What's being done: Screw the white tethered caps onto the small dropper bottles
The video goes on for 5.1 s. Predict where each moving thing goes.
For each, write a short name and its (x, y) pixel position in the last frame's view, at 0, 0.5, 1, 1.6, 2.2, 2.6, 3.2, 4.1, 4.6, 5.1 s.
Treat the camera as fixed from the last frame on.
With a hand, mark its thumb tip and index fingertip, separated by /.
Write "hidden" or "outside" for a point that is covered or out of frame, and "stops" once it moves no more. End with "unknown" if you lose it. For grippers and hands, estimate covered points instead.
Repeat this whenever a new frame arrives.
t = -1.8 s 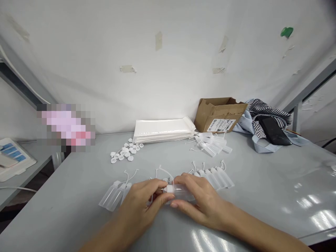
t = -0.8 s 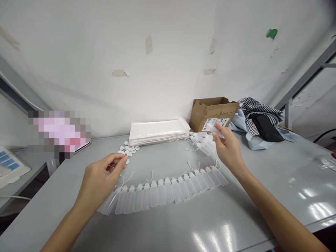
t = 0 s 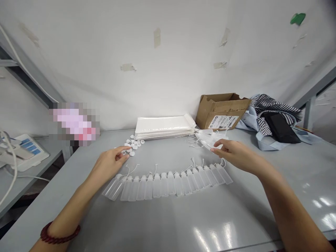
small translucent dropper bottle: (225, 174) (225, 174) (227, 175) (228, 173) (204, 154) (179, 177) (175, 183) stops
white nozzle cap: (125, 153) (132, 155) (132, 156) (132, 156) (145, 157) (163, 178) (164, 184) (166, 188) stops
left hand: (129, 155)/(130, 150) (133, 156)/(133, 153) (134, 156)/(133, 154) (134, 156)/(133, 155) (148, 159)/(144, 156) (162, 180)/(165, 180) (166, 183)/(163, 194) (163, 189)/(166, 191) (163, 188)/(166, 185) (162, 188)/(164, 192)
right hand: (212, 147)/(214, 149) (220, 161)/(226, 164) (225, 174)/(218, 166) (227, 173)/(222, 168) (200, 156)/(195, 149) (178, 182)/(169, 170) (182, 188)/(166, 179) (175, 183)/(173, 182) (173, 184)/(175, 193) (171, 190)/(172, 190)

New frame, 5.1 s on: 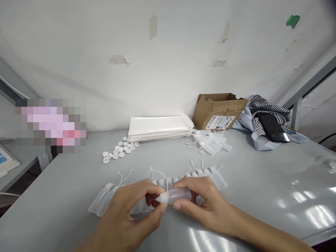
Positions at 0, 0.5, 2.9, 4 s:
small translucent dropper bottle: (179, 196) (181, 203) (186, 157) (186, 157)
white nozzle cap: (163, 198) (164, 201) (184, 150) (184, 150)
small translucent dropper bottle: (218, 178) (218, 178) (218, 178) (204, 186)
right hand: (172, 204)/(172, 202) (175, 210)/(182, 220) (229, 139)/(225, 141) (213, 145)/(211, 150)

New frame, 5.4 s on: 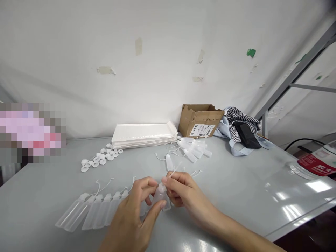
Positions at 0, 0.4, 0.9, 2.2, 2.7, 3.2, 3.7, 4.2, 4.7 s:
small translucent dropper bottle: (160, 195) (158, 194) (155, 188) (167, 184) (169, 180) (162, 189) (155, 202) (157, 206) (160, 205)
white nozzle cap: hidden hidden hidden (83, 163) (85, 162) (129, 178) (142, 203) (145, 207) (146, 206)
left hand: (159, 198)/(155, 187) (158, 196)/(155, 189) (155, 190)/(149, 184) (81, 156)/(80, 156) (87, 159)/(85, 161) (129, 180)/(128, 174) (142, 207)/(145, 202) (147, 208)/(145, 207) (141, 209)/(141, 220)
right hand: (161, 178)/(175, 192) (159, 176)/(177, 195) (161, 186)/(165, 191) (165, 185)/(157, 174) (167, 184)/(158, 172) (162, 194)/(152, 182) (160, 203)/(146, 195) (156, 209)/(144, 200) (155, 215)/(150, 192)

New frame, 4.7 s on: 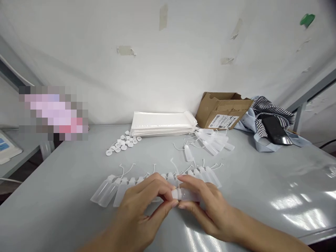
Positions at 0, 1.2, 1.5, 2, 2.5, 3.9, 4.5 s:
small translucent dropper bottle: (188, 195) (188, 199) (187, 203) (192, 201) (191, 201) (194, 200) (191, 202)
left hand: (169, 196)/(171, 207) (175, 198)/(177, 205) (177, 198)/(174, 214) (174, 203)/(183, 199) (175, 200)/(175, 205) (173, 205)/(181, 201) (171, 202)/(181, 206)
right hand: (185, 204)/(178, 180) (184, 206)/(176, 195) (185, 207)/(179, 200) (183, 211)/(181, 198) (183, 211)/(180, 200) (181, 211)/(182, 196) (181, 210)/(182, 203)

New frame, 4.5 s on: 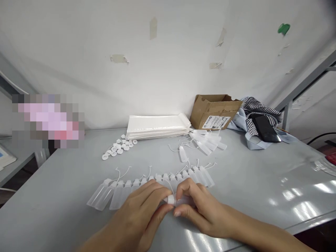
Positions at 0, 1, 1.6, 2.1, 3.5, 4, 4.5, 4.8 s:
small translucent dropper bottle: (184, 200) (191, 150) (188, 151) stops
white nozzle cap: (170, 200) hidden (185, 145) stops
small translucent dropper bottle: (207, 177) (207, 177) (207, 177) (207, 177) (204, 160) (206, 159) (202, 163) (199, 167)
white nozzle cap: hidden hidden (120, 153) (116, 156) (119, 159) (122, 162) stops
left hand: (165, 201)/(174, 205) (116, 147)/(114, 146) (122, 155)/(125, 153) (116, 153)/(118, 152) (120, 159)/(122, 156) (124, 164)/(125, 160) (126, 161)/(128, 157) (127, 161)/(128, 158)
right hand: (174, 208)/(176, 201) (191, 151)/(186, 144) (198, 152)/(195, 154) (211, 181)/(203, 164) (202, 173)/(195, 144) (207, 168)/(198, 148) (207, 170)/(194, 156) (204, 173)/(191, 161)

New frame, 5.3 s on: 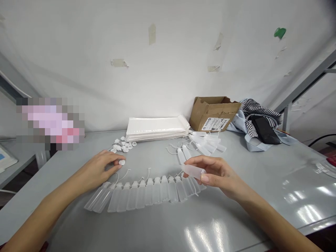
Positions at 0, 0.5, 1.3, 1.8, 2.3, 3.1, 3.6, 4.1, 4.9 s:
small translucent dropper bottle: (194, 172) (184, 184) (176, 190) (174, 191) (174, 194) stops
white nozzle cap: (122, 162) (148, 179) (159, 193) (158, 193) (158, 196) (159, 194) (159, 193) (163, 198) (163, 199)
left hand: (122, 164)/(125, 161) (148, 180)/(144, 176) (161, 196)/(162, 197) (158, 195)/(159, 199) (158, 199)/(160, 199) (163, 197)/(165, 197) (156, 198)/(164, 188) (165, 202)/(165, 203) (160, 201)/(168, 199)
right hand: (198, 177)/(186, 165) (194, 184)/(174, 182) (186, 189)/(170, 186) (183, 188)/(172, 190) (183, 186)/(173, 198) (180, 201)/(170, 187) (175, 205)/(165, 193) (178, 201)/(165, 191) (175, 185)/(184, 207)

